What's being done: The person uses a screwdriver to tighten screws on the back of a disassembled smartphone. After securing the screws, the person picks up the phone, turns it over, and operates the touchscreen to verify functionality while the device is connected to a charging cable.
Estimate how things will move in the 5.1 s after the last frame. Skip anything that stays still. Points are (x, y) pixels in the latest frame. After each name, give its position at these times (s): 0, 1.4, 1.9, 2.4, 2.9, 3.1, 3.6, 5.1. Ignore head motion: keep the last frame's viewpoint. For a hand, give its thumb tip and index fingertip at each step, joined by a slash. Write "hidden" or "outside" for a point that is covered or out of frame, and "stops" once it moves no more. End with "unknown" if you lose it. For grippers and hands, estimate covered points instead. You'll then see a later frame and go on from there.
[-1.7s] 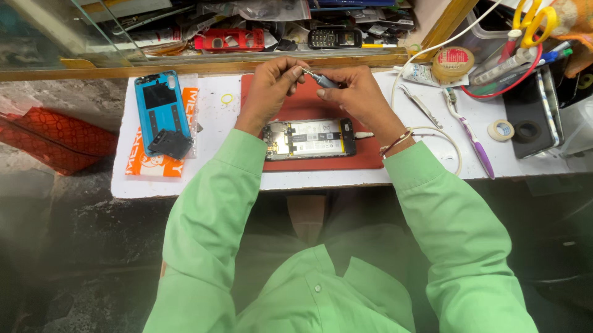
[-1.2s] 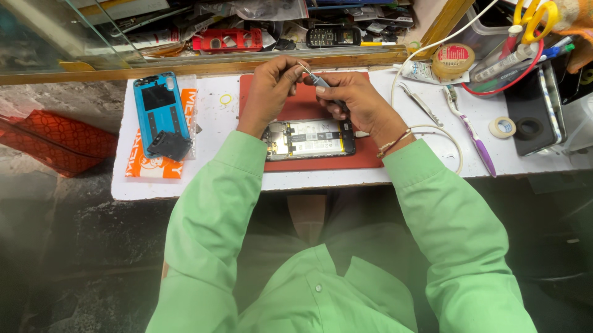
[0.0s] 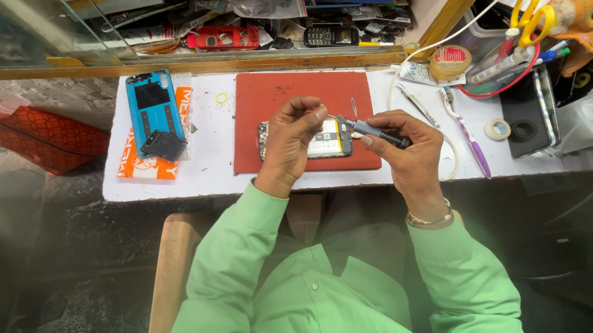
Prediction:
grey precision screwdriver: (374, 132) (377, 132) (408, 122) (390, 144) (384, 141) (382, 141) (361, 137) (367, 134)
tiny screw: (328, 116) (335, 116) (356, 115) hidden hidden hidden hidden hidden
left hand: (320, 113)/(313, 102) (330, 117)/(323, 104) (335, 148)/(331, 133) (337, 164)/(347, 147) stops
right hand: (363, 140)/(372, 121) (370, 139)/(383, 129) (405, 128)/(425, 113) (386, 150)/(393, 132) (378, 148)/(385, 132) (378, 148)/(382, 133) (367, 142)/(360, 97) (357, 139)/(371, 111)

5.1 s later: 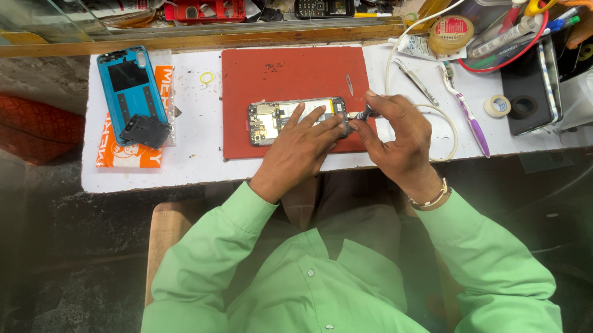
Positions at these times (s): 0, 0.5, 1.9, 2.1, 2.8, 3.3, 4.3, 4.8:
grey precision screwdriver: (362, 114) (359, 112) (408, 102) (413, 101) (405, 107) stops
left hand: (329, 145)/(343, 128) (329, 144)/(342, 129) (263, 76)/(254, 78) (263, 73)/(256, 75) (343, 125)/(327, 119) (349, 125)/(333, 121) (346, 123)/(331, 122) (341, 122)/(333, 118)
right hand: (351, 119)/(366, 89) (350, 127)/(370, 88) (393, 112)/(442, 83) (400, 109)/(451, 82) (394, 115)/(445, 84) (395, 114)/(443, 90) (394, 118)/(449, 97) (397, 112)/(448, 92)

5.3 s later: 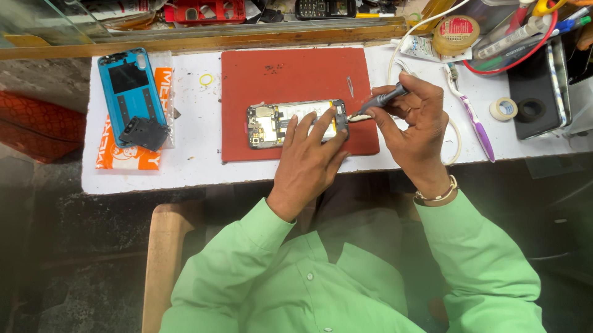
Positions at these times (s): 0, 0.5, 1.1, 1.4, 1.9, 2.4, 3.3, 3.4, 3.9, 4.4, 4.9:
grey precision screwdriver: (382, 100) (376, 102) (359, 103) (359, 100) (359, 100) (361, 99) (391, 97) (394, 96) (414, 98) (406, 97) (406, 99)
left hand: (345, 155)/(344, 134) (345, 155)/(344, 133) (345, 154)/(344, 132) (346, 154)/(344, 132) (346, 153)/(345, 131) (346, 154)/(344, 133) (270, 71)/(261, 73) (270, 68)/(260, 73) (318, 110)/(306, 104) (339, 117)/(325, 113) (341, 113)/(326, 112)
right hand: (372, 110)/(404, 76) (366, 113)/(393, 82) (351, 119)/(366, 78) (358, 112)/(368, 74) (350, 109)/(362, 72) (352, 109)/(368, 72) (372, 107)/(415, 77) (376, 107)/(421, 77) (398, 104)/(458, 78) (388, 104)/(447, 80) (389, 104)/(451, 84)

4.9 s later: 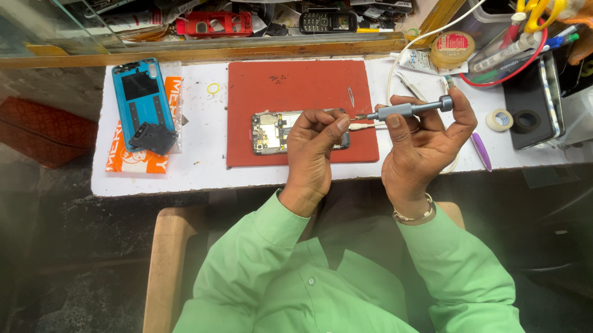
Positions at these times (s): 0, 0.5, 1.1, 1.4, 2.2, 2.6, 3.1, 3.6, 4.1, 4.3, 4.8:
grey precision screwdriver: (406, 110) (404, 109) (391, 86) (375, 85) (369, 84) (360, 85) (356, 83) (361, 80) (358, 82) stops
tiny screw: (349, 119) (347, 118) (353, 107) hidden hidden hidden hidden hidden hidden hidden hidden
left hand: (343, 122)/(328, 121) (340, 122)/(327, 123) (293, 133)/(278, 115) (270, 163)/(259, 117) (274, 178)/(260, 115) (292, 177)/(280, 132) outside unknown
right hand: (389, 115)/(449, 96) (387, 117)/(445, 95) (377, 95)/(418, 64) (365, 97)/(392, 59) (359, 96)/(380, 59) (354, 100)/(370, 59) (357, 93)/(365, 56) (354, 91)/(370, 52) (348, 94)/(359, 51) stops

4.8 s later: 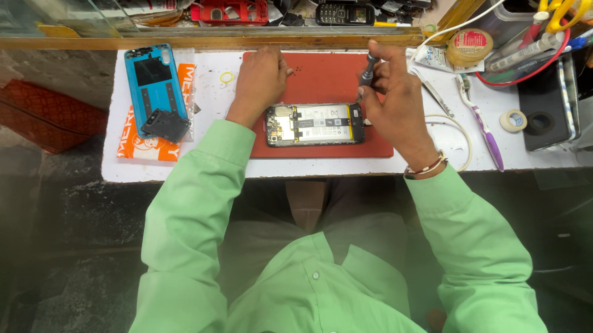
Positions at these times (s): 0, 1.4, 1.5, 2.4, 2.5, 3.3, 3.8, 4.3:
grey precision screwdriver: (368, 73) (447, 93) (448, 93) (389, 122) (386, 123) (391, 125) stops
left hand: (292, 67)/(279, 70) (252, 47)/(239, 40) (251, 54)/(239, 50) (338, 137)/(317, 125) (338, 136)/(316, 125) (336, 135)/(317, 126) (341, 136)/(322, 128) (322, 133)/(312, 132)
right hand: (361, 88)/(375, 46) (437, 96)/(487, 73) (439, 97)/(491, 74) (386, 127)/(427, 104) (383, 128)/(424, 103) (380, 133)/(428, 109) (384, 130)/(429, 111) (382, 139)/(419, 108)

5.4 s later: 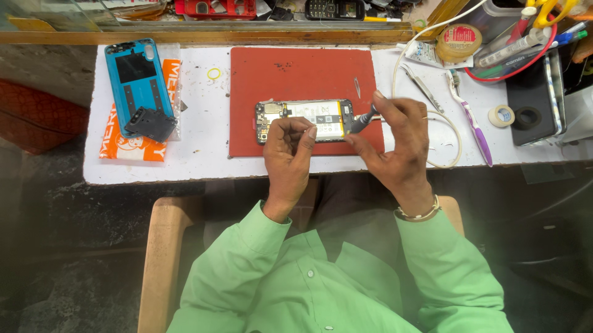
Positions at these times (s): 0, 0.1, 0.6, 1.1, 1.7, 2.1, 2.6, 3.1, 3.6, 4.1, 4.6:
grey precision screwdriver: (362, 121) (362, 119) (364, 119) (362, 119) (357, 119) (356, 122) (393, 112) (408, 118) (403, 118) (400, 119) (396, 116)
left hand: (313, 131)/(304, 130) (313, 130)/(304, 130) (313, 131)/(303, 129) (312, 131)/(303, 129) (269, 64)/(263, 61) (279, 63)/(269, 62) (266, 53)/(261, 55) (334, 130)/(323, 123) (341, 135)/(329, 128) stops
right hand: (354, 132)/(378, 97) (356, 132)/(376, 96) (354, 130)/(374, 92) (354, 135)/(374, 99) (349, 130)/(362, 96) (349, 132)/(364, 99) (375, 123)/(423, 97) (393, 126)/(452, 100) (388, 127)/(446, 102) (385, 127)/(442, 105) (379, 126)/(436, 100)

